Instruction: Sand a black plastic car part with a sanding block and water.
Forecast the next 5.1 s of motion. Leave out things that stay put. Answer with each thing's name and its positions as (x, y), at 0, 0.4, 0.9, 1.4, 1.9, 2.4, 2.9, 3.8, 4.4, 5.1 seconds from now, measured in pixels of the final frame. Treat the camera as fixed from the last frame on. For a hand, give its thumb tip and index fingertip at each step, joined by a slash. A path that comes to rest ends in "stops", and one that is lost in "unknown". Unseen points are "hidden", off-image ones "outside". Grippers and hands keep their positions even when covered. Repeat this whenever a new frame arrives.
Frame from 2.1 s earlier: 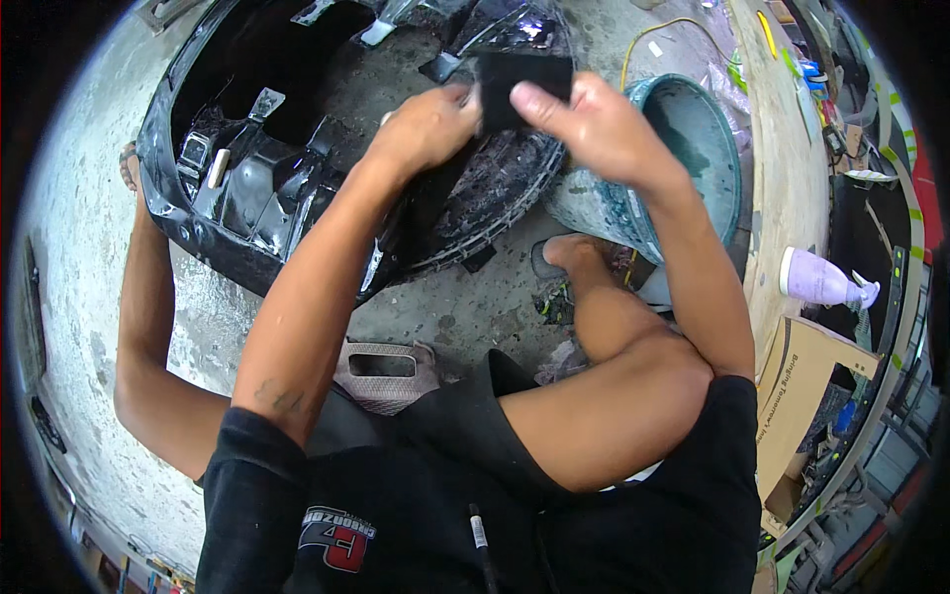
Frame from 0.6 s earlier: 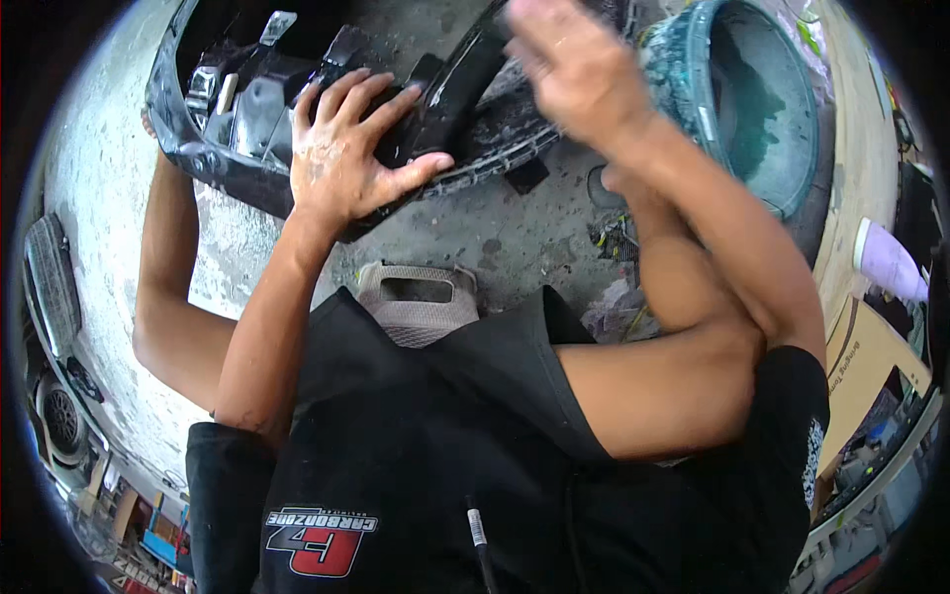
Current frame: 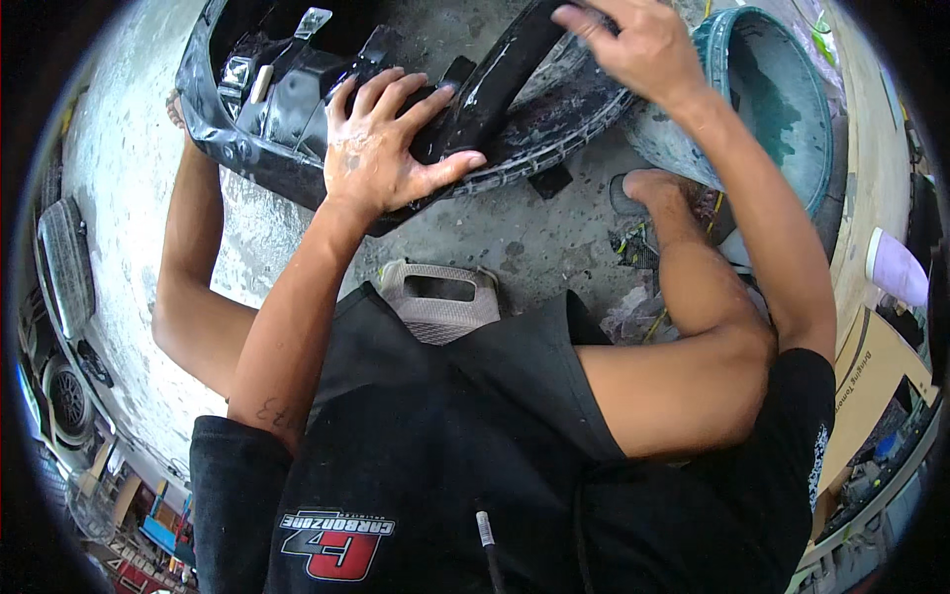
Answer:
black sanding block with sandpaper: (597, 18) hidden hidden hidden hidden (549, 77) (568, 18) (554, 40) (539, 80) (585, 19)
right hand: (559, 30)/outside (566, 46)/(543, 14) (568, 79)/(528, 39) (546, 69)/(532, 39) (572, 68)/(536, 30) (562, 87)/(522, 52) (580, 29)/(559, 1) (571, 50)/(545, 18) (563, 70)/(531, 44) (583, 39)/(567, 5)

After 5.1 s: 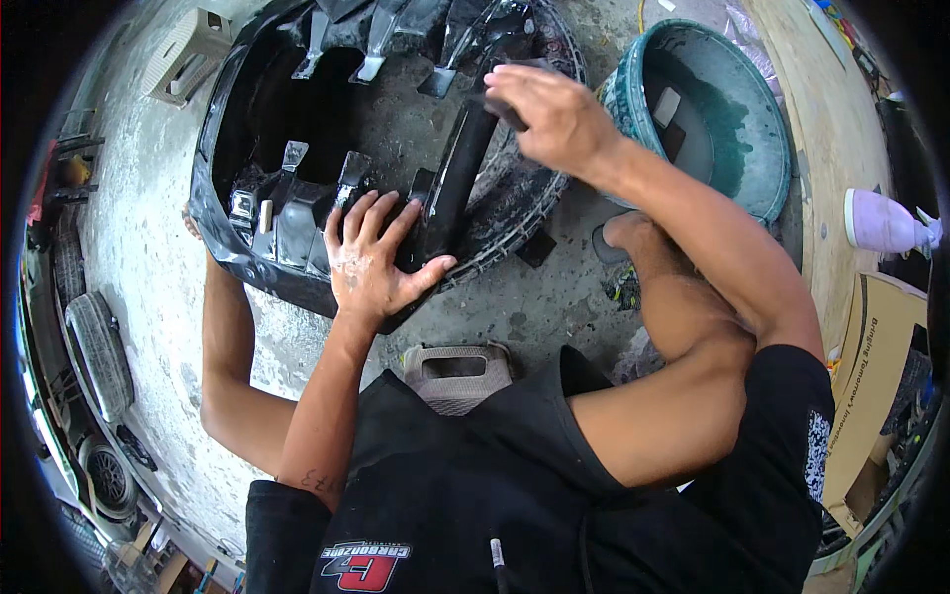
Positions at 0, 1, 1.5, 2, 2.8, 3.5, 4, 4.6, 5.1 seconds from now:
black sanding block with sandpaper: (512, 104) (506, 130) (595, 69) (673, 29) (610, 46) (534, 77) (539, 120) (488, 237) (621, 57)
left hand: (448, 262)/(413, 206) (449, 261)/(414, 207) (451, 258)/(417, 203) (474, 258)/(417, 174) (359, 68)/(348, 43) (443, 287)/(447, 218) (427, 292)/(355, 215) (415, 271)/(362, 213) (418, 263)/(367, 208)
right hand: (517, 122)/(493, 96) (507, 139)/(486, 117) (513, 169)/(472, 148) (654, 26)/(665, 42) (646, 135)/(640, 142) (518, 69)/(519, 68) (533, 132)/(513, 91) (503, 206)/(451, 192) (574, 86)/(572, 59)

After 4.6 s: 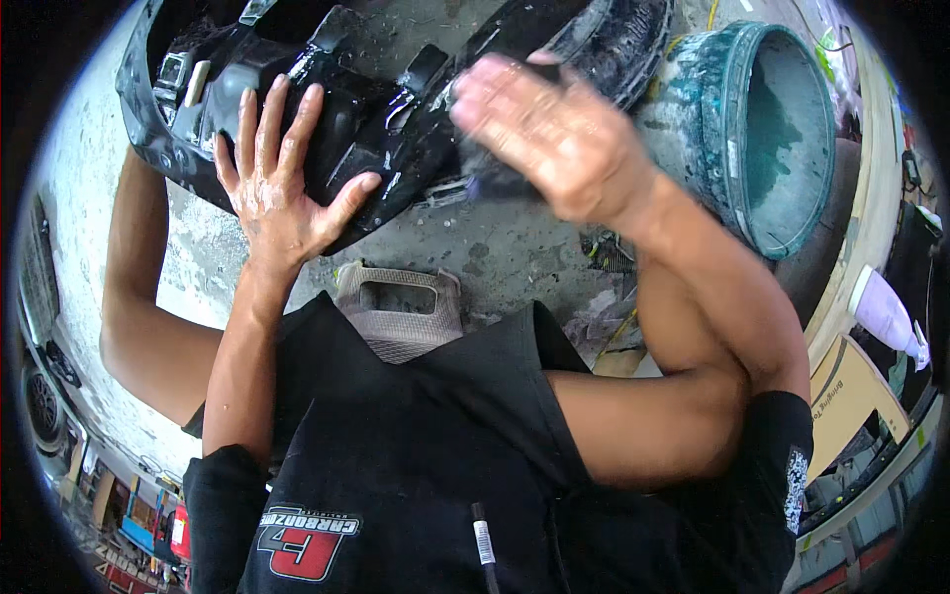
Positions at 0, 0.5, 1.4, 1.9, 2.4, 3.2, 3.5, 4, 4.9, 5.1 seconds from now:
black sanding block with sandpaper: (502, 156) (758, 36) (630, 229) (650, 257) (612, 246) (465, 122) (504, 105) (477, 180) (550, 103) (487, 179)
small whitish stick: (197, 83) (197, 83) (197, 83) (209, 66) (480, 52) (215, 84) (209, 94) stops
left hand: (380, 176)/(328, 86) (386, 166)/(336, 82) (235, 95)/(195, 72) (213, 67)/(189, 71) (451, 69)/(450, 44) (216, 88)/(182, 63) (235, 82)/(192, 51) (250, 77)/(209, 45) (253, 77)/(231, 46) (255, 75)/(230, 47)
right hand: (531, 122)/(472, 82) (691, 28)/(692, 2) (613, 221)/(627, 179) (674, 251)/(668, 210) (627, 236)/(607, 201) (459, 145)/(480, 81) (475, 130)/(500, 70) (480, 136)/(489, 69) (525, 107)/(535, 54) (501, 136)/(504, 73)

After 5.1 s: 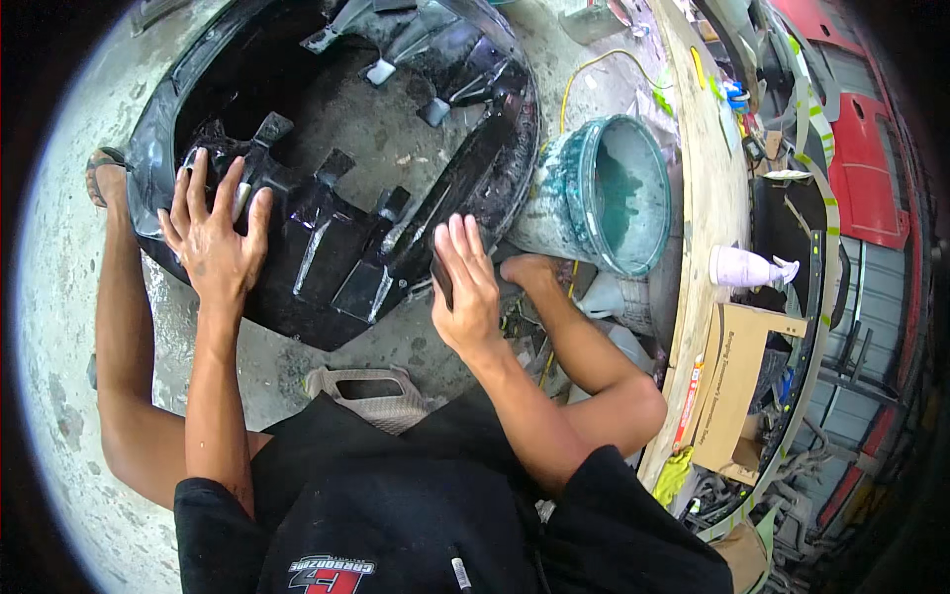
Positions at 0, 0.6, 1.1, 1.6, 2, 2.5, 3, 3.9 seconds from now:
black sanding block with sandpaper: (442, 276) (473, 205) (445, 276) (481, 197) (472, 207) (460, 235) (505, 158) (498, 169)
right hand: (445, 246)/(448, 203) (474, 220)/(476, 172) (446, 246)/(434, 206) (474, 216)/(474, 175) (465, 221)/(471, 182) (457, 209)/(459, 175) (498, 167)/(498, 134) (503, 160)/(500, 123)

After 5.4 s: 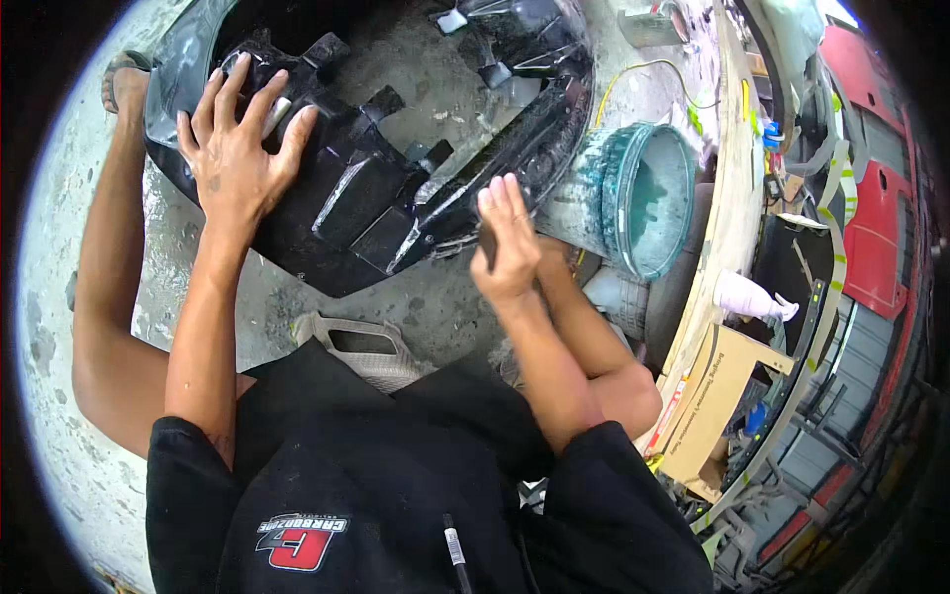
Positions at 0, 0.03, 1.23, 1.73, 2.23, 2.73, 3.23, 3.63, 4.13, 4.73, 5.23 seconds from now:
black sanding block with sandpaper: (487, 238) (494, 230) hidden hidden hidden hidden (491, 227) (516, 209) (527, 183) hidden hidden
small whitish stick: (276, 116) (276, 116) (276, 116) (276, 116) (276, 116) (276, 116) hidden hidden hidden (248, 99) (468, 183)
left hand: (306, 115)/(281, 75) (306, 116)/(280, 76) (587, 109)/(585, 55) (485, 244)/(504, 159) (545, 119)/(513, 88) (359, 289)/(355, 208) (361, 132)/(362, 82) (362, 127)/(361, 83) (365, 126)/(381, 75) (247, 106)/(223, 91) (457, 191)/(450, 167)
right hand: (495, 194)/(498, 159) (486, 207)/(483, 171) (564, 207)/(558, 210) (660, 135)/(644, 126) (593, 136)/(583, 112) (582, 137)/(577, 109) (502, 233)/(478, 214) (516, 201)/(491, 173) (543, 171)/(513, 146) (588, 125)/(592, 91) (588, 120)/(596, 90)

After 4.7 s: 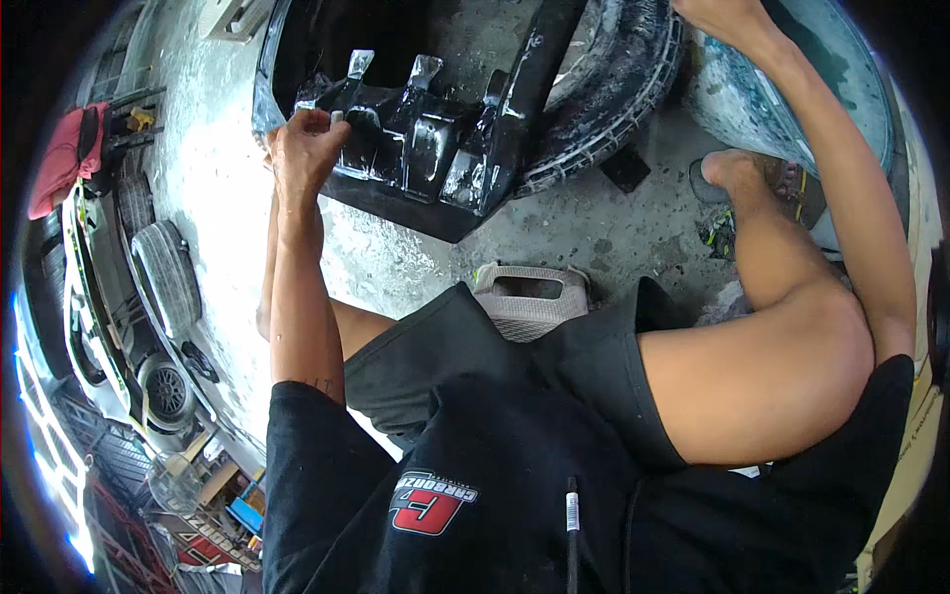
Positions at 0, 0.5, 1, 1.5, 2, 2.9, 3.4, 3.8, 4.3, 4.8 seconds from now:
black sanding block with sandpaper: hidden hidden hidden hidden (569, 157) (612, 71) (592, 98) (607, 74) (570, 141) (595, 58)
small whitish stick: (337, 119) (525, 99) (533, 57) hidden hidden hidden hidden hidden hidden hidden
left hand: (340, 123)/(324, 120) (524, 114)/(506, 93) (525, 75)/(512, 61) (622, 110)/(638, 74) (350, 93)/(326, 70) (347, 99)/(336, 76) stops
right hand: outside outside outside outside (589, 140)/(536, 140) (589, 72)/(552, 58) (584, 89)/(549, 75) (582, 78)/(554, 57) (575, 114)/(542, 120) (572, 60)/(540, 50)

